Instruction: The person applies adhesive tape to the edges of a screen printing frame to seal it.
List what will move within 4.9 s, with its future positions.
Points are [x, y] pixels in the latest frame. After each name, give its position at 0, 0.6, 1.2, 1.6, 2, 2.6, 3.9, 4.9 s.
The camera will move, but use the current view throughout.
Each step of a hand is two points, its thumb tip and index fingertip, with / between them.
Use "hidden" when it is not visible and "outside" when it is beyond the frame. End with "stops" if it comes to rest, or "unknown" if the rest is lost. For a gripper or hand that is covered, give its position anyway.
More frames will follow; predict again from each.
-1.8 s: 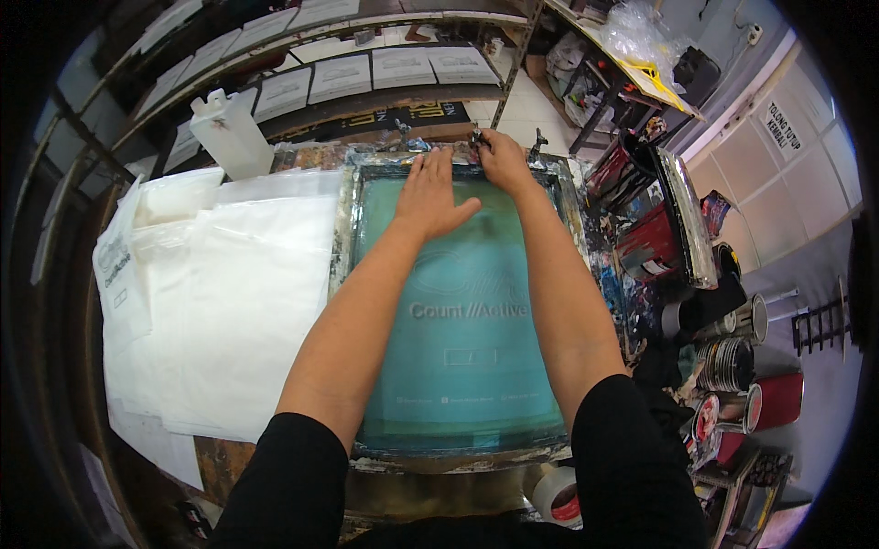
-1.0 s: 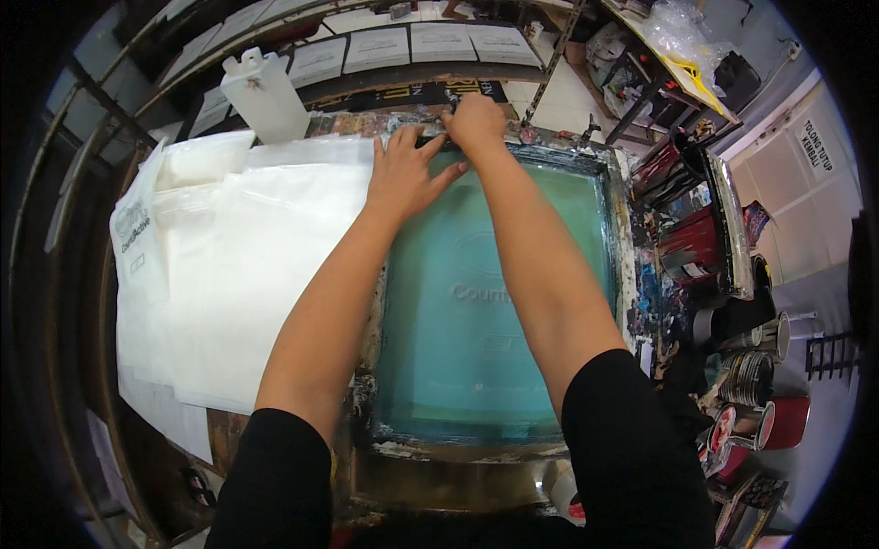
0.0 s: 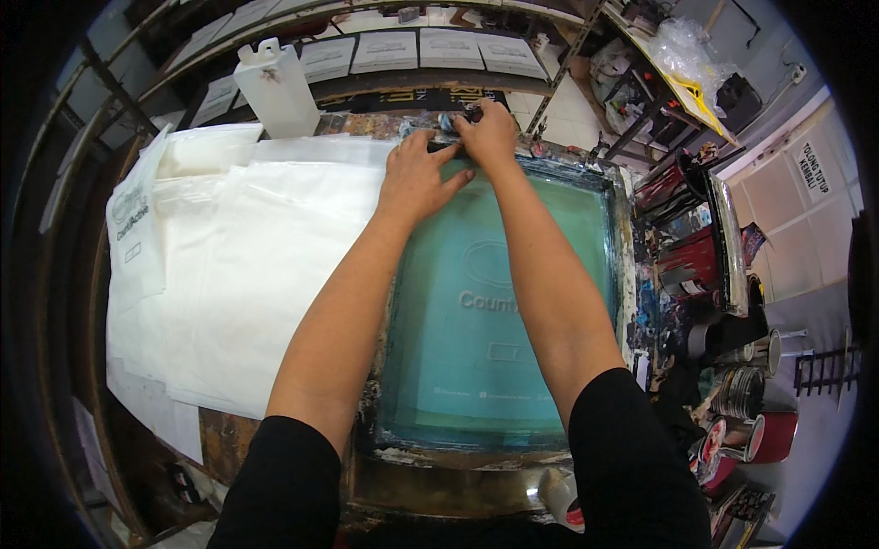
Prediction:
left hand: [469, 174]/[455, 145] [459, 177]/[437, 142] [449, 165]/[430, 136] [457, 166]/[434, 138] [439, 171]/[424, 151] [435, 156]/[426, 141] stops
right hand: [458, 118]/[474, 109] [460, 123]/[473, 115] [238, 289]/[226, 284] [544, 148]/[547, 142] [407, 196]/[388, 185] [551, 143]/[541, 109] [549, 138]/[534, 102] [533, 149]/[545, 146]

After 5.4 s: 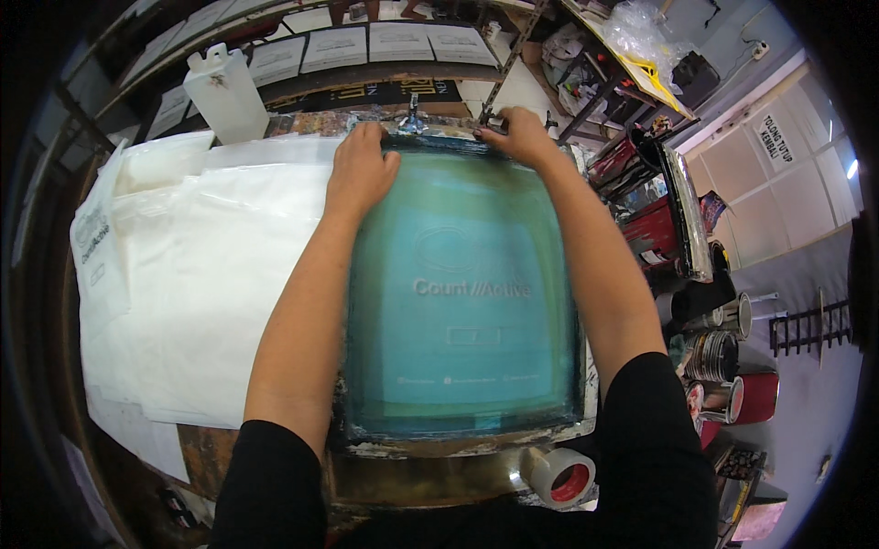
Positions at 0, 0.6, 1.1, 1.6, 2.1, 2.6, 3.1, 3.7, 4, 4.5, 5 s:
right hand: [483, 130]/[491, 115] [489, 98]/[494, 100] [494, 112]/[495, 101] [480, 113]/[490, 110] [487, 106]/[501, 112] [493, 111]/[500, 110] [491, 108]/[499, 111] [585, 121]/[577, 115] [567, 114]/[546, 102] [574, 112]/[569, 109] [570, 125]/[555, 113]

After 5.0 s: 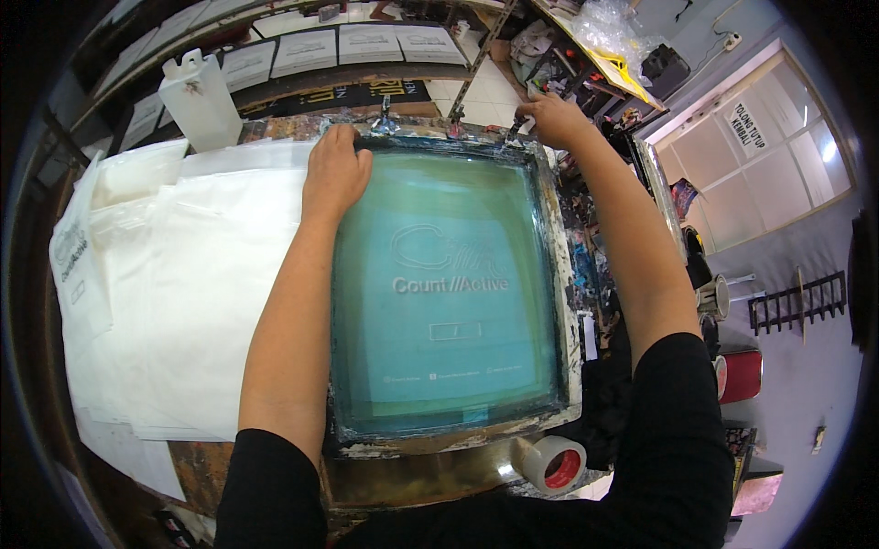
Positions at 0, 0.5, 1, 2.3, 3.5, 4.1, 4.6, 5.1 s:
right hand: [541, 122]/[525, 111] [544, 117]/[525, 101] [528, 132]/[512, 112] [384, 103]/[384, 97] [396, 109]/[395, 94] [390, 111]/[394, 101] [389, 108]/[398, 105] [381, 109]/[393, 109]

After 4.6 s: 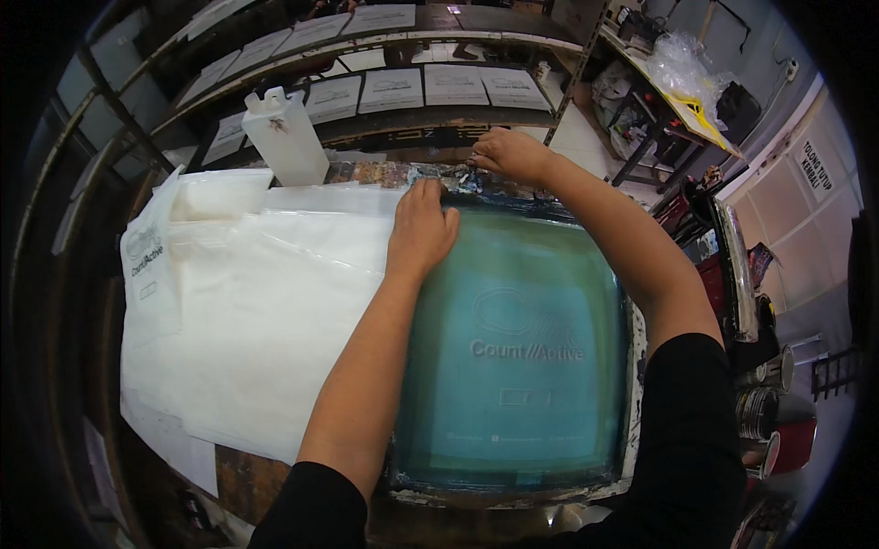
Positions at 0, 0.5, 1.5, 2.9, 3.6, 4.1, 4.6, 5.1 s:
right hand: [473, 162]/[482, 158] [464, 162]/[476, 162] [600, 186]/[597, 174] [590, 180]/[604, 178] [592, 176]/[603, 188] [595, 176]/[609, 186] [600, 175]/[609, 187] [592, 175]/[598, 186]

